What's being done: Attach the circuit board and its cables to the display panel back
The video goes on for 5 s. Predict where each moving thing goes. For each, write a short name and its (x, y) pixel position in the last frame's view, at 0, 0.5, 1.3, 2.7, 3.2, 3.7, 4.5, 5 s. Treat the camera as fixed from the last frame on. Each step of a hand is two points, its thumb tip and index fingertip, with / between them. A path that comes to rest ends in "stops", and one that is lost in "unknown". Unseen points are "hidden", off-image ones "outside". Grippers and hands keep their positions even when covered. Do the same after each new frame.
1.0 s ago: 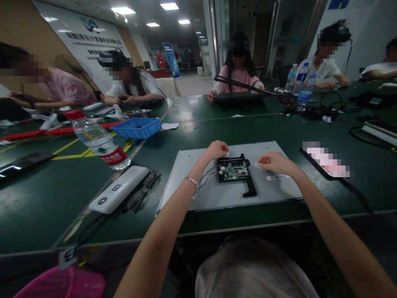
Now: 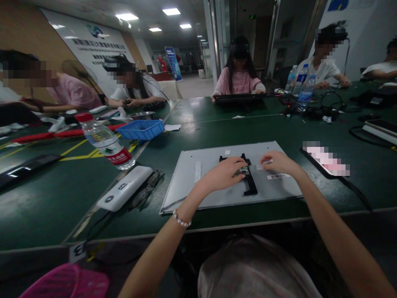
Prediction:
thin grey wire cable: (208, 175) (208, 175) (208, 175) (203, 183) (199, 186) stops
left hand: (243, 175)/(249, 167) (245, 170)/(254, 167) (245, 174)/(254, 175) (224, 162)/(222, 154) (228, 179)/(227, 156) (227, 182)/(228, 157) stops
right hand: (263, 167)/(262, 166) (257, 169)/(255, 168) (257, 172)/(252, 171) (230, 154)/(229, 152) (230, 153)/(229, 155) (228, 158)/(226, 160) stops

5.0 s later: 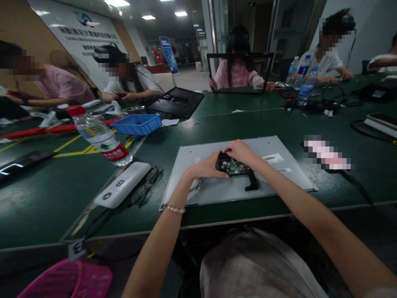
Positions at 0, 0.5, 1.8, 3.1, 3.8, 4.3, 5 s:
white flat ribbon cable: hidden hidden (254, 165) hidden (265, 161) stops
left hand: (228, 178)/(228, 150) (228, 178)/(228, 149) (237, 171)/(243, 153) (215, 150)/(217, 143) (217, 152)/(219, 145) (201, 159)/(204, 155) (196, 159)/(203, 158)
right hand: (228, 153)/(224, 154) (227, 152)/(226, 154) (257, 165)/(252, 163) (225, 153)/(222, 151) (248, 141)/(247, 144) (255, 146)/(253, 146) (252, 150)/(250, 147)

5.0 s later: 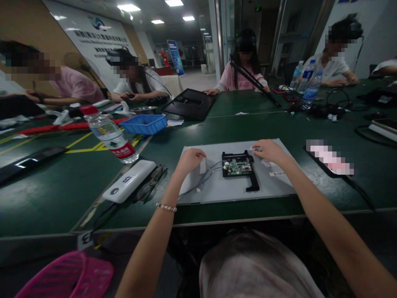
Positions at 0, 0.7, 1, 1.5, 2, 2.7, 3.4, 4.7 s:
left hand: (200, 159)/(206, 158) (232, 177)/(227, 147) stops
right hand: (254, 151)/(253, 149) (254, 149)/(254, 150) (254, 149)/(255, 151) (251, 146)/(251, 148) (230, 152)/(230, 154) (230, 151)/(228, 153) (231, 155)/(226, 156) (239, 150)/(239, 149)

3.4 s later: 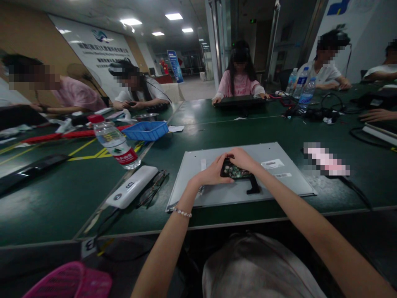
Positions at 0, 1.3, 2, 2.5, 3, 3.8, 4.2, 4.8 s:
right hand: (231, 158)/(226, 160) (240, 154)/(239, 153) (235, 153)/(233, 154) (229, 158)/(228, 161) (230, 158)/(227, 160) (255, 151)/(251, 153) (268, 165)/(266, 163) (265, 165)/(262, 165)

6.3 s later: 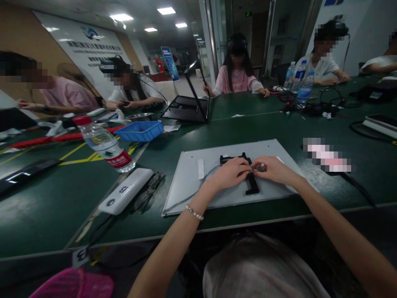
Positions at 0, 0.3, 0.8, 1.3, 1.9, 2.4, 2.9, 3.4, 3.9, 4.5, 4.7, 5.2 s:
small white connector piece: hidden hidden hidden hidden hidden (229, 151) (229, 151) (229, 151) (226, 151) (252, 151) hidden hidden
thin grey wire cable: (209, 173) (209, 173) (209, 173) (211, 176) (201, 185) stops
left hand: (248, 173)/(254, 174) (247, 173)/(253, 174) (248, 173)/(255, 168) (229, 156)/(226, 156) (227, 147)/(228, 149) (229, 153)/(227, 146) (226, 181)/(226, 151) (226, 181)/(224, 150) unknown
right hand: (256, 173)/(253, 171) (256, 172)/(252, 171) (258, 170)/(255, 169) (263, 164)/(262, 165) (264, 163)/(261, 164) (262, 163)/(258, 160) (264, 164)/(259, 164) (251, 154)/(247, 152) (230, 151)/(230, 152) (252, 153)/(251, 152) (253, 151)/(254, 155) (233, 153)/(232, 154)

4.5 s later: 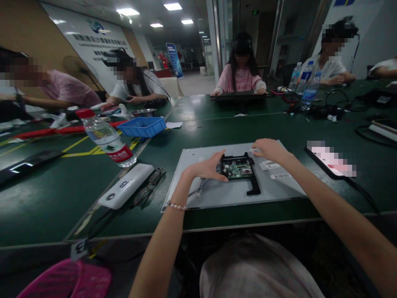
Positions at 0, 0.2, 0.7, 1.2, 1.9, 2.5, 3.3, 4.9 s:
small white connector piece: (254, 151) hidden hidden hidden hidden hidden (241, 151) hidden
right hand: (254, 153)/(253, 152) (255, 151)/(256, 155) (235, 152)/(234, 154) (228, 157)/(226, 159) (229, 157)/(227, 160) (228, 153)/(227, 156) (248, 152)/(242, 150) unknown

